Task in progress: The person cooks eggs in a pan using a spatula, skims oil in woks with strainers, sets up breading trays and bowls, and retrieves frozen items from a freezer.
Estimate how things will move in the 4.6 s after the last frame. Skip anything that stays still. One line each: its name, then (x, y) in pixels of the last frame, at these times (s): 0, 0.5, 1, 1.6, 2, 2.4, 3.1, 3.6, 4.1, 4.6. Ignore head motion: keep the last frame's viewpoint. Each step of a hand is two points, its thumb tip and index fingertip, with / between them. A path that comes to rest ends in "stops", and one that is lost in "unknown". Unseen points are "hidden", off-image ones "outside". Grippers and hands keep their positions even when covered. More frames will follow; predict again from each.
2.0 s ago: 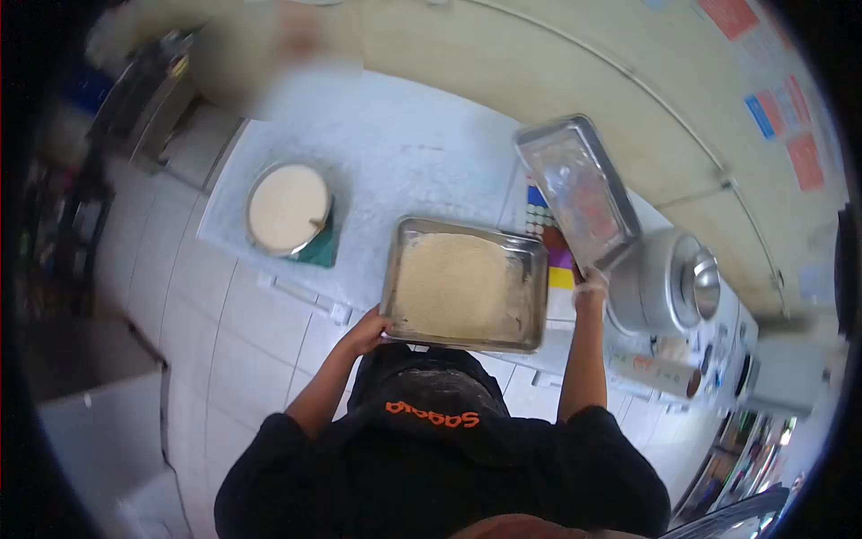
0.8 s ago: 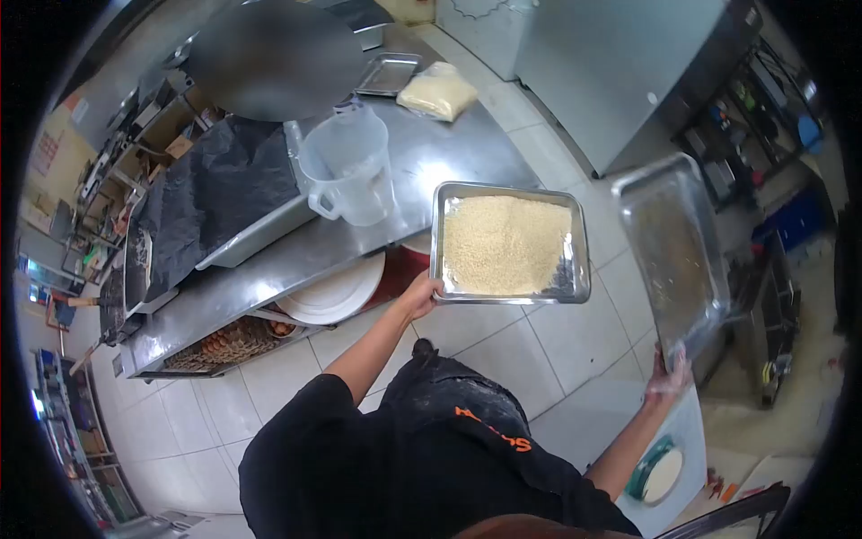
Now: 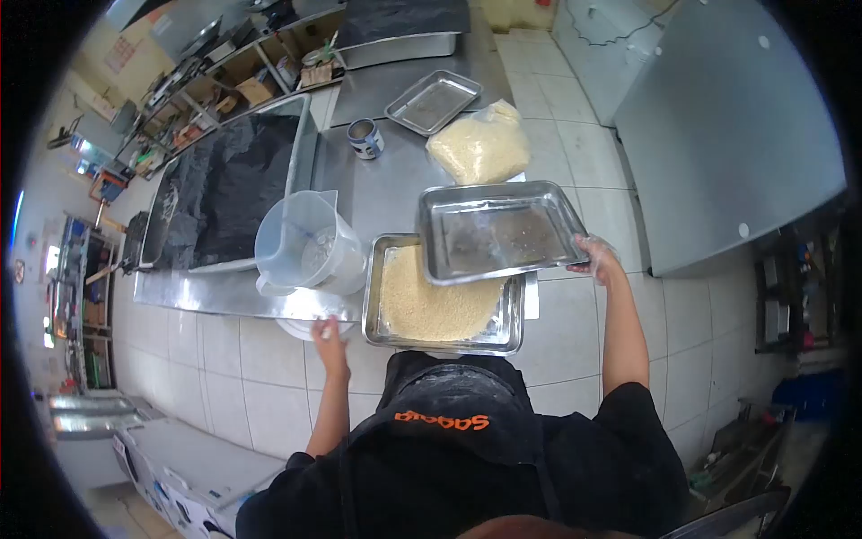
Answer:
large empty steel tray: (502, 232) (470, 217) (458, 199) (463, 158) (484, 226) (465, 191) stops
clear plastic pitcher: (310, 245) (306, 249) (277, 290) (305, 273) (314, 237) (320, 215) (319, 173) (321, 146) (333, 107) (339, 100)
tin can with small blue sieve: (365, 139) (365, 139) (365, 139) (365, 139) (365, 139) (365, 139) (365, 139) (364, 137) (404, 114) (417, 112)
plastic bag of breadcrumbs: (480, 146) (480, 146) (480, 146) (480, 146) (480, 146) (479, 121) stops
left hand: (334, 320)/(322, 318) (272, 267)/(267, 268) (246, 324)/(241, 308) (276, 309)/(264, 288) (284, 274)/(272, 260) (288, 254)/(280, 242) (289, 204)/(277, 198) (292, 172)/(280, 168) (306, 117)/(298, 114) (305, 117)/(299, 114)
right hand: (577, 235)/(578, 238) (553, 231)/(559, 231) (549, 223)/(555, 228) (553, 183)/(554, 190) (565, 233)/(571, 238) (533, 213)/(535, 214) (526, 205)/(544, 199) (364, 149)/(375, 148) (410, 117)/(420, 116) (425, 119)/(434, 120)

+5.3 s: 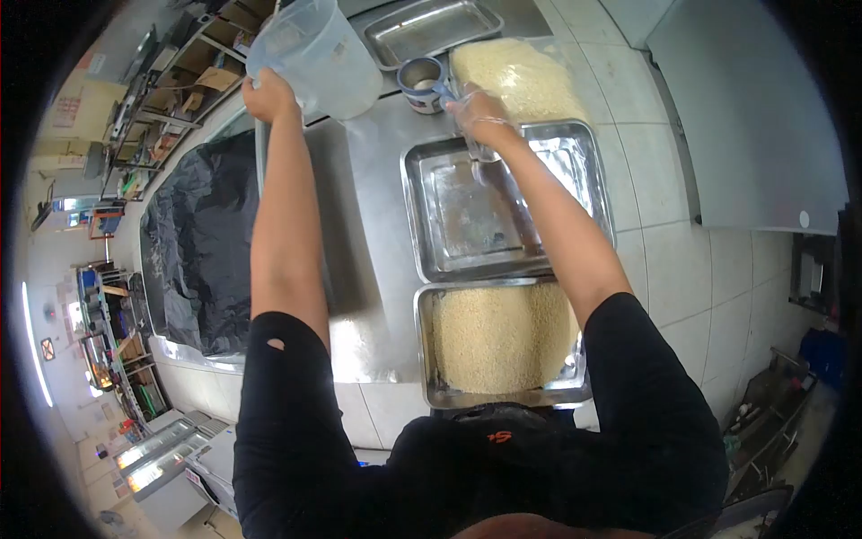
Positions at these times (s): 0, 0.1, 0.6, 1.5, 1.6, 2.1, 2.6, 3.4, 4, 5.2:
steel tray of breadcrumbs: (505, 342) (505, 342) (512, 335) (530, 283) stops
green cloth: hidden hidden hidden (551, 538) (551, 538) (551, 538) (548, 533) hidden hidden outside
left hand: (267, 72)/(252, 79) (270, 58)/(254, 70) (416, 299)/(412, 282) (492, 402)/(488, 391) (500, 395)/(497, 384) (595, 537)/(598, 526) outside/(583, 533) (600, 538)/(586, 538) outside outside/(363, 529)
right hand: (455, 105)/(468, 95) (498, 133)/(504, 113) (596, 359)/(606, 346) (541, 514)/(541, 510) (531, 533)/(533, 530) outside outside outside outside outside

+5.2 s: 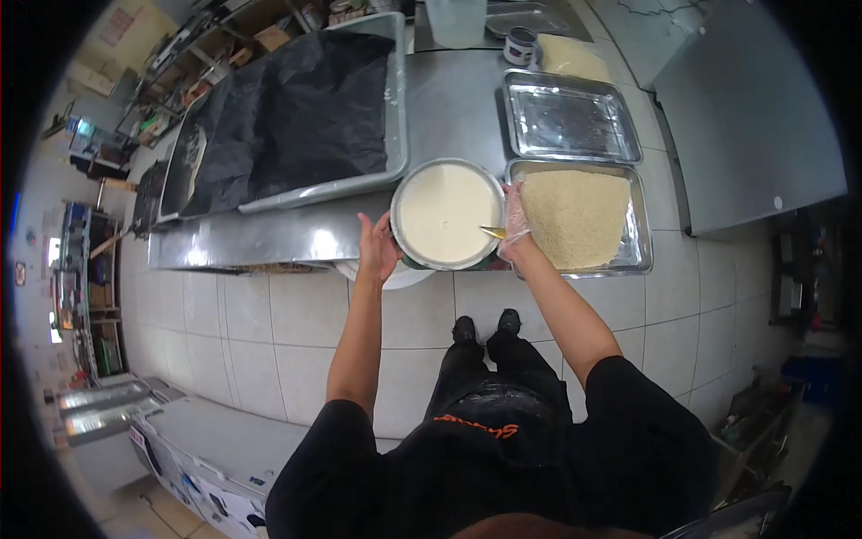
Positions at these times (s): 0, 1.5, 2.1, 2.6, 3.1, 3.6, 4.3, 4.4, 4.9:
white chest freezer lid: (536, 456) (536, 456) outside outside outside stops
translucent plastic container: hidden hidden (509, 525) (509, 525) (509, 525) (505, 530) outside outside outside
translucent plastic container lid: hidden hidden (509, 527) (509, 527) (509, 527) (504, 529) outside outside outside
left hand: (363, 214)/(403, 208) (573, 443)/(558, 425) (617, 458)/(608, 451) (610, 466)/(607, 464) (607, 456)/(606, 450) (582, 469)/(581, 463) (560, 526)/(557, 529) outside outside
right hand: (520, 182)/(496, 187) (559, 442)/(557, 448) outside outside (494, 525)/(490, 530) (494, 530)/(488, 534) outside outside outside

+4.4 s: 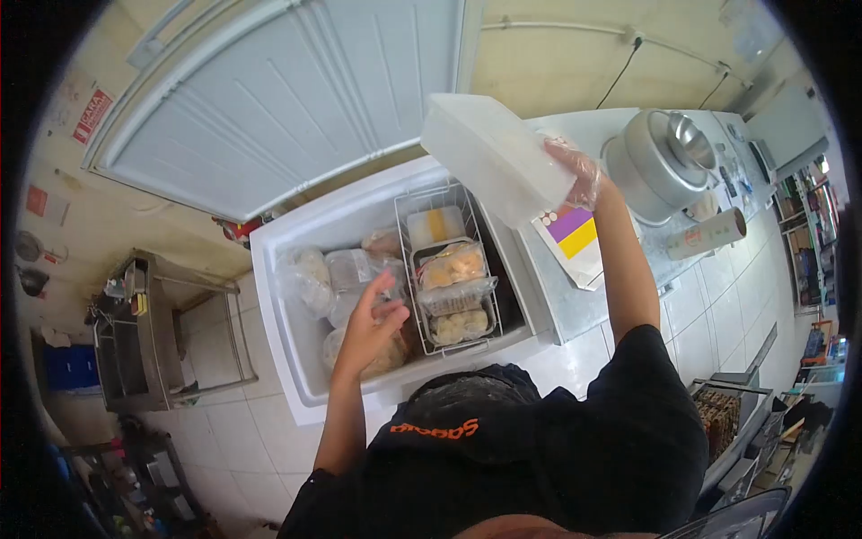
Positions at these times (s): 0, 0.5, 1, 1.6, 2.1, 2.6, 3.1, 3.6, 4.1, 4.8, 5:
translucent plastic container: (496, 162) (409, 113) (496, 119) (572, 301) (595, 284) (580, 282) (582, 273) stops
translucent plastic container lid: (508, 146) (409, 76) (480, 65) (569, 294) (587, 284) (591, 269) (645, 258) (610, 225) stops
bunch of pale tofu slices: hidden hidden hidden hidden hidden hidden (614, 277) (614, 277) (593, 286) (584, 278) (594, 272)
left hand: (406, 310)/(390, 274) (307, 106)/(317, 105) (376, 111)/(383, 111) (550, 261)/(549, 255) (593, 237)/(589, 238) (592, 253)/(588, 253) (570, 229)/(566, 219) (531, 364)/(526, 360) (494, 401)/(488, 399) (449, 396)/(447, 394) (483, 365)/(478, 359)
right hand: (550, 143)/(533, 149) (565, 131)/(527, 114) (628, 90)/(578, 77) (609, 265)/(609, 254) (613, 254)/(617, 246) (637, 257)/(636, 254) (691, 257)/(693, 250) (669, 221)/(676, 210) (597, 278)/(590, 273) (588, 289)/(585, 274) (597, 278)/(595, 268)

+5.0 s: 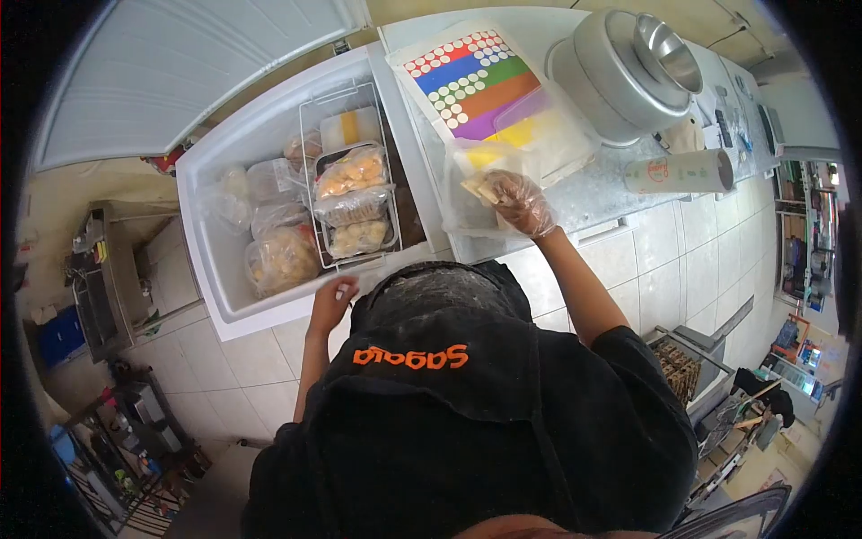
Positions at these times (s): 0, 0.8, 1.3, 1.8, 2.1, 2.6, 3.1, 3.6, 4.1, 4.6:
bunch of pale tofu slices: (483, 190) (501, 188) (523, 184) (504, 204) (513, 195) (511, 217) (527, 304) hidden hidden hidden
single pale tofu slice: hidden (477, 185) (475, 195) (467, 212) stops
left hand: (359, 288)/(355, 280) (490, 195)/(488, 186) (484, 202)/(486, 187) (408, 256)/(408, 242) (348, 271)/(342, 262) (357, 191)/(351, 157) (348, 186)/(340, 157) (404, 206)/(406, 169) (360, 211)/(342, 206) (412, 289)/(401, 283)
right hand: (495, 197)/(492, 185) (504, 193)/(498, 193) (518, 187)/(517, 179) (495, 206)/(502, 194) (500, 192)/(502, 179) (501, 187)/(493, 184) (536, 297)/(533, 300) (628, 350)/(620, 353) (605, 378)/(604, 383) (639, 326)/(636, 332)

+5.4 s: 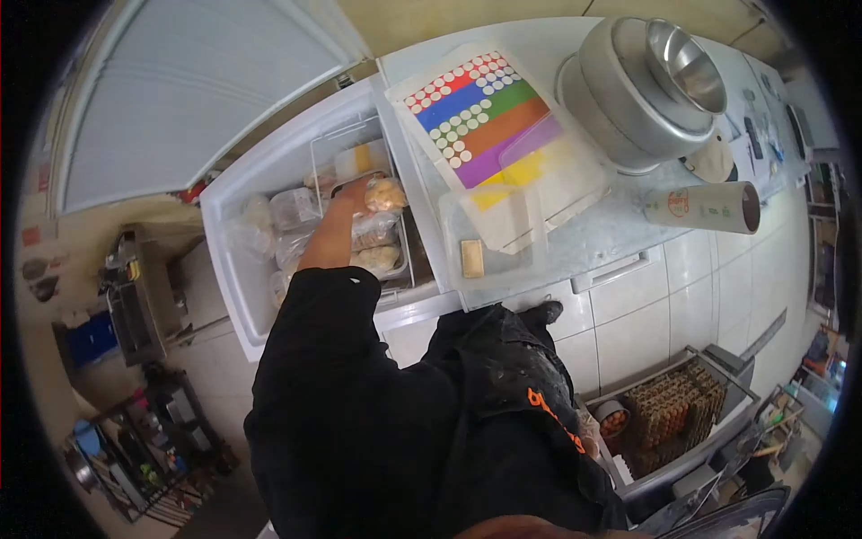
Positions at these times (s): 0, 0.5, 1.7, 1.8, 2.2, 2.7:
bunch of pale tofu slices: hidden hidden (671, 418) (689, 425) (723, 463) (723, 463)
clear bag of orange nuggets: (384, 195) (376, 196) (711, 350) (716, 338) (760, 312) (795, 336)
left hand: (370, 213)/(372, 176) (368, 214)/(363, 177) (725, 351)/(710, 350) (728, 338)/(715, 339) (770, 311)/(761, 309) (799, 341)/(796, 336)
right hand: (577, 411)/(576, 419) (567, 414)/(565, 422) (699, 449)/(697, 446) (717, 455)/(715, 451) (746, 467)/(745, 466) (782, 359)/(781, 355)

